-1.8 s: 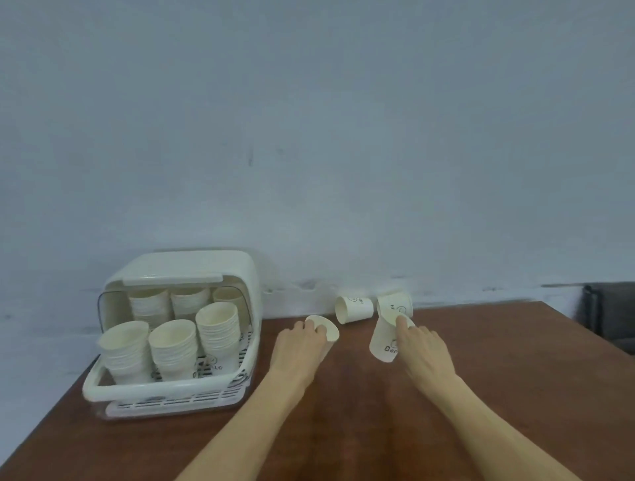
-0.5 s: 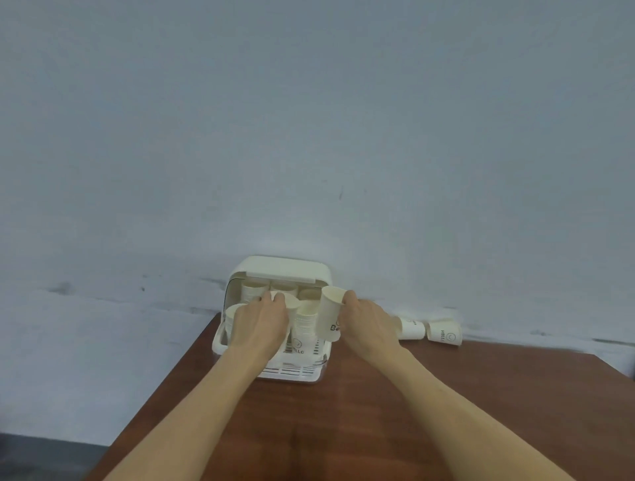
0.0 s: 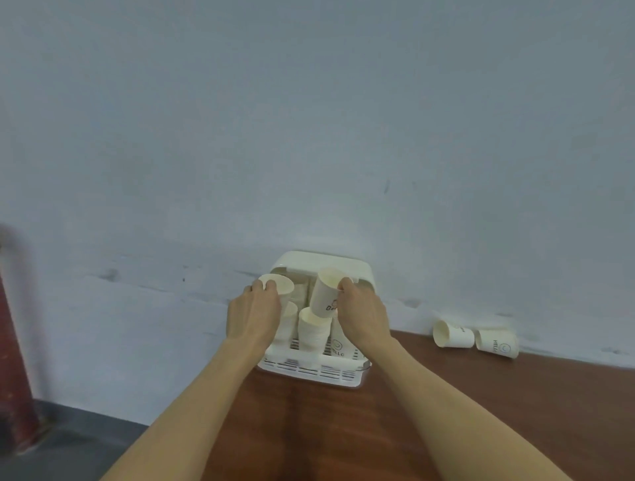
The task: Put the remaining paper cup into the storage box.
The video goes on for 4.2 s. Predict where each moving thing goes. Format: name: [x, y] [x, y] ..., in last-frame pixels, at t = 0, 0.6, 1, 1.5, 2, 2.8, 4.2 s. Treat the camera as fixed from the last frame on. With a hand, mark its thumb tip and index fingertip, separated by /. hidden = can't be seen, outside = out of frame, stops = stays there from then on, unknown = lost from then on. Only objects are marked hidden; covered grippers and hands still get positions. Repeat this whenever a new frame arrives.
white paper cup: [278, 293] [279, 284] [284, 288] [281, 311] stops
white paper cup: [326, 293] [312, 309] [314, 318] stops
left hand: [271, 293]/[268, 290] [273, 287]/[267, 283] [277, 291]/[273, 286] [274, 333]/[276, 303] [367, 345]/[366, 324] [457, 355]/[451, 350] [435, 323]/[437, 321]
right hand: [350, 297]/[345, 291] [326, 314]/[320, 311] [326, 333]/[321, 324] [359, 336]/[353, 320] [438, 361]/[436, 345] [525, 380]/[523, 374] [510, 343]/[503, 330]

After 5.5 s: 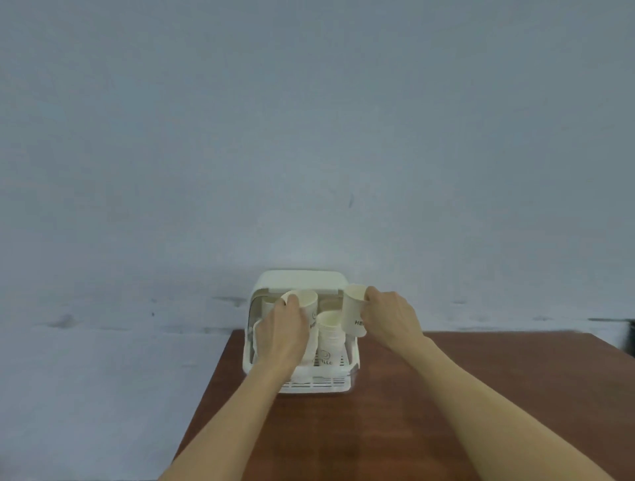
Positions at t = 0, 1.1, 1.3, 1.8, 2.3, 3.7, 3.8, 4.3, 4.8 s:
white paper cup: [304, 308] [264, 318] [267, 326] stops
white paper cup: [354, 309] [299, 311] [301, 313] [297, 322] [299, 328] stops
clear storage box lid with white handle: [301, 290] [301, 290] [301, 290] [301, 290] [301, 290] [304, 295] [304, 299] [302, 319] [301, 327]
left hand: [298, 304]/[294, 305] [257, 324]/[259, 327] [256, 334]/[259, 331] [256, 352]/[256, 320] [257, 355]/[257, 321] [272, 297]/[276, 299] [273, 303]/[276, 305] [274, 344]/[276, 342] [269, 370]/[276, 356]
right hand: [374, 304]/[372, 301] [316, 307]/[314, 309] [320, 311]/[317, 314] [319, 318]/[311, 318] [322, 339]/[314, 335] [344, 306]/[336, 302] [342, 309]/[337, 306] [341, 344]/[335, 337] [349, 387]/[337, 368]

